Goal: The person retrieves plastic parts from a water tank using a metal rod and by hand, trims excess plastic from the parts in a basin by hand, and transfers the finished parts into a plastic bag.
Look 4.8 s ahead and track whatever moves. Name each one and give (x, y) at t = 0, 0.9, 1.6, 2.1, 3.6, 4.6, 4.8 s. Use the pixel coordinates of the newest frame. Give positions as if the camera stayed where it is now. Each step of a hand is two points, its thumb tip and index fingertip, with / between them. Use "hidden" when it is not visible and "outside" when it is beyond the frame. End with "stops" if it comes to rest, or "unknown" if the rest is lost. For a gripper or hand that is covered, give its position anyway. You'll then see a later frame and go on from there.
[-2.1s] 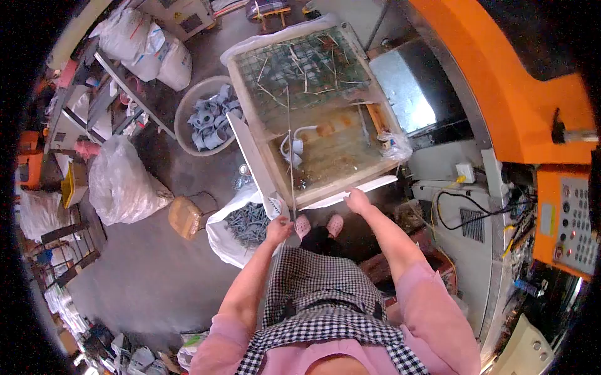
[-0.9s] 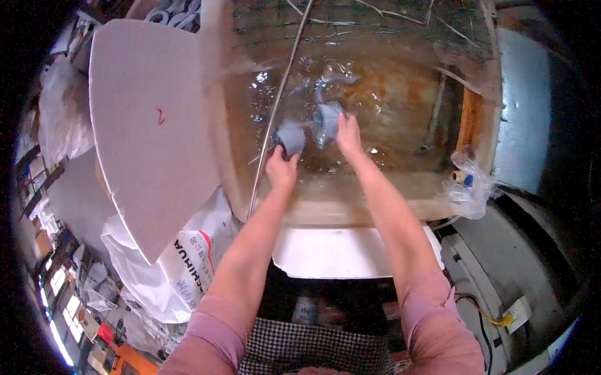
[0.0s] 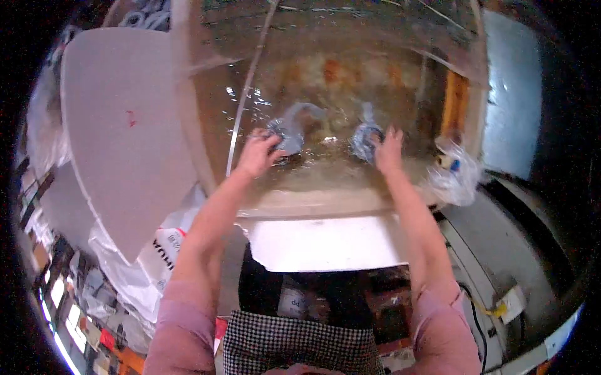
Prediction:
long metal rod: (247, 89) (247, 89) (247, 89) (247, 89) (247, 89) (253, 75) (256, 93)
gray plastic jug top with handle: (289, 134) (301, 141) (309, 170) (332, 60) hidden hidden hidden
gray plastic jug top with handle: (367, 139) (393, 131) (388, 136) (387, 126) (342, 115) (317, 71) (323, 40)
left hand: (283, 153)/(277, 141) (304, 165)/(299, 146) (304, 206)/(300, 182) (336, 72)/(319, 63) (343, 150)/(341, 129) (235, 198)/(231, 201) (235, 239)/(231, 234)
right hand: (376, 138)/(391, 127) (387, 150)/(401, 124) (401, 144)/(406, 127) (399, 135)/(405, 119) (344, 133)/(348, 134) (320, 69)/(333, 67) (308, 49)/(333, 37)

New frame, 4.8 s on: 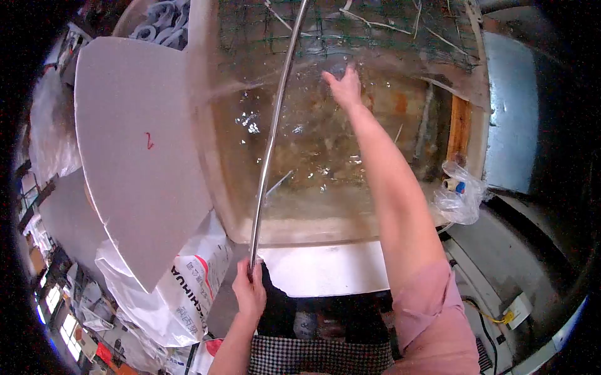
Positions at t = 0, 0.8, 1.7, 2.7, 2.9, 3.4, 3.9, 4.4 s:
long metal rod: (276, 122) (274, 183) (273, 122) (308, 153) (333, 130) (314, 112) (296, 152) (268, 114)
thin gray plastic sprue: (278, 184) (278, 184) (302, 180) (353, 181) (367, 178) (372, 177) (376, 165) (386, 169)
thin gray plastic sprue: (398, 134) hidden hidden (388, 197) (401, 195) (406, 193) (408, 184) (409, 180)
left hand: (256, 266)/(252, 261) (243, 301)/(238, 297) (261, 202)/(255, 203) (272, 261)/(265, 259) (305, 221)/(297, 219) (322, 150)/(313, 153) (245, 288)/(238, 289) (257, 229)/(247, 224)
right hand: (324, 78)/(347, 67) (278, 201)/(282, 164) (300, 190)/(304, 192) (367, 210)/(368, 213) (380, 202)/(380, 205) (385, 199)/(384, 204) (387, 183)/(384, 190) (384, 187)/(383, 194)

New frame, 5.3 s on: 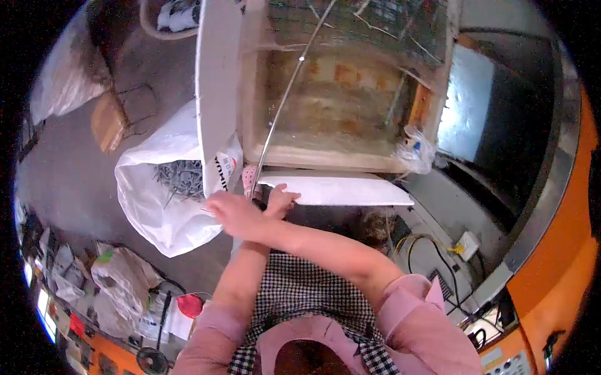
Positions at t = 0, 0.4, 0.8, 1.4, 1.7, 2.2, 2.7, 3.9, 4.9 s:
left hand: (299, 195)/(286, 185) (286, 164)/(278, 163) (392, 268)/(397, 236) (528, 364)/(517, 323) (311, 284)/(303, 258) (181, 280)/(180, 277) (178, 258)/(179, 251) (178, 266)/(178, 261) (177, 260)/(178, 256)
right hand: (213, 211)/(210, 204) (309, 193)/(311, 184) (370, 197)/(365, 187) outside (431, 270)/(433, 262) (355, 315)/(357, 313) (379, 310)/(379, 306) (375, 317)/(375, 315) (377, 315)/(378, 313)

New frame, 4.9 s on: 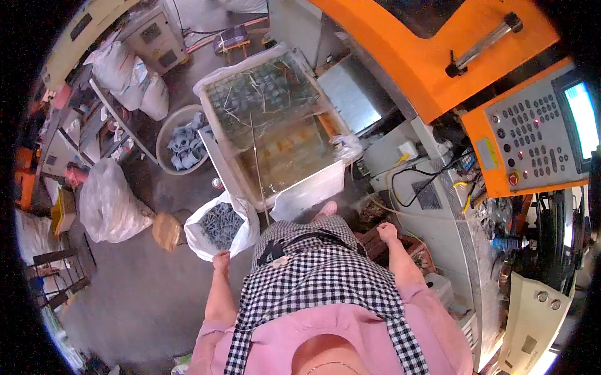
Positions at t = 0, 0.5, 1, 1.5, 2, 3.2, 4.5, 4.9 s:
gray plastic jug top with handle: hidden hidden hidden hidden (315, 126) (284, 155) (282, 160) (285, 152)
left hand: (228, 253)/(229, 252) (240, 256)/(240, 256) (267, 261)/(267, 261) (263, 243)/(264, 245) (267, 232)/(267, 233) (282, 160)/(281, 148) (288, 167)/(286, 163) (272, 176)/(272, 175)
right hand: (377, 229)/(379, 230) (340, 202)/(343, 191) (317, 181)/(317, 170) (322, 181)/(322, 178) (323, 152)/(319, 148) (291, 148)/(293, 137) (289, 159)/(290, 151) (289, 149)/(292, 144)

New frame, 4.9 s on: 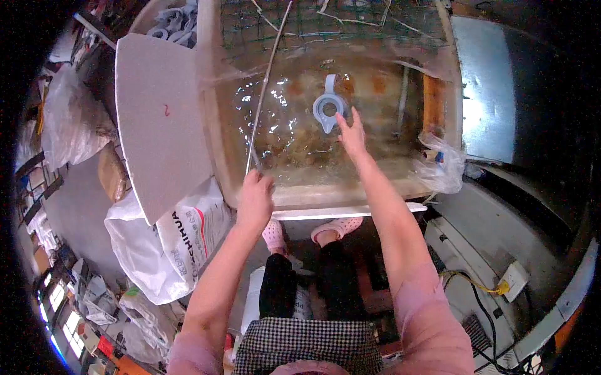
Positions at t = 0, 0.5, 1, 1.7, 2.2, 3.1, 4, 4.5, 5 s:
gray plastic jug top with handle: (330, 108) (323, 84) (310, 51) hidden hidden hidden hidden hidden hidden
thin gray plastic sprue: (256, 161) (223, 207) (211, 214) (130, 277) hidden hidden hidden hidden hidden
gray plastic jug top with handle: hidden hidden hidden hidden hidden hidden hidden (178, 11) (159, 19)
left hand: (269, 188)/(269, 183) (236, 218)/(237, 210) (230, 225)/(232, 215) (146, 283)/(138, 274) (149, 356)/(142, 349) (80, 286)/(81, 284) (52, 113)/(53, 112) (104, 43)/(108, 38) (98, 37)/(102, 34)
right hand: (339, 116)/(351, 106) (318, 93)/(326, 89) (303, 58)/(306, 52) (406, 155)/(402, 154) (432, 224)/(458, 196) (125, 301)/(134, 324) (60, 87)/(65, 73) (169, 33)/(171, 24) (155, 29)/(157, 21)

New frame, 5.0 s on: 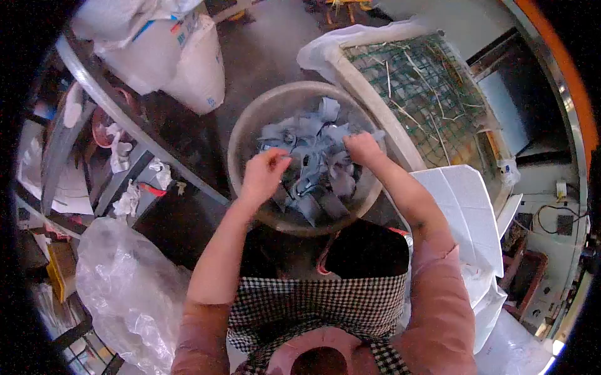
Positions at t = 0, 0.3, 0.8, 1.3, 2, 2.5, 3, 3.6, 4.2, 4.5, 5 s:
gray plastic jug top with handle: (362, 141) (329, 142) (269, 128) (292, 149) (289, 134) (275, 138) (275, 149) (241, 156) (234, 172) (200, 213) (101, 313)
gray plastic jug top with handle: hidden hidden (333, 126) (331, 131) (329, 131) (315, 127) (312, 136) (260, 127) (250, 133) (203, 177) (87, 288)
gray plastic jug top with handle: hidden hidden hidden hidden (329, 219) (313, 205) (352, 183) (316, 120) (293, 129) (199, 327) (86, 328)
gray plastic jug top with handle: hidden hidden hidden hidden hidden hidden hidden (346, 166) (337, 116) (309, 113) (387, 118)
left hand: (288, 160)/(285, 155) (314, 152)/(318, 163) (322, 158)/(320, 156) (326, 169)/(320, 181) (336, 171)/(322, 176) (311, 153)/(304, 161) (307, 163)/(304, 155) (268, 128)/(274, 132) (269, 129)/(273, 137) (251, 165)/(262, 167) (113, 293)/(118, 288)
right hand: (350, 152)/(350, 143) (327, 166)/(343, 145) (350, 119)/(337, 128) (332, 143)/(343, 113) (330, 147)/(330, 126) (305, 220)/(314, 195) (357, 166)/(332, 151) (318, 170)/(328, 168) (348, 122)/(347, 126) (291, 171)/(306, 158) (381, 145)/(383, 134)

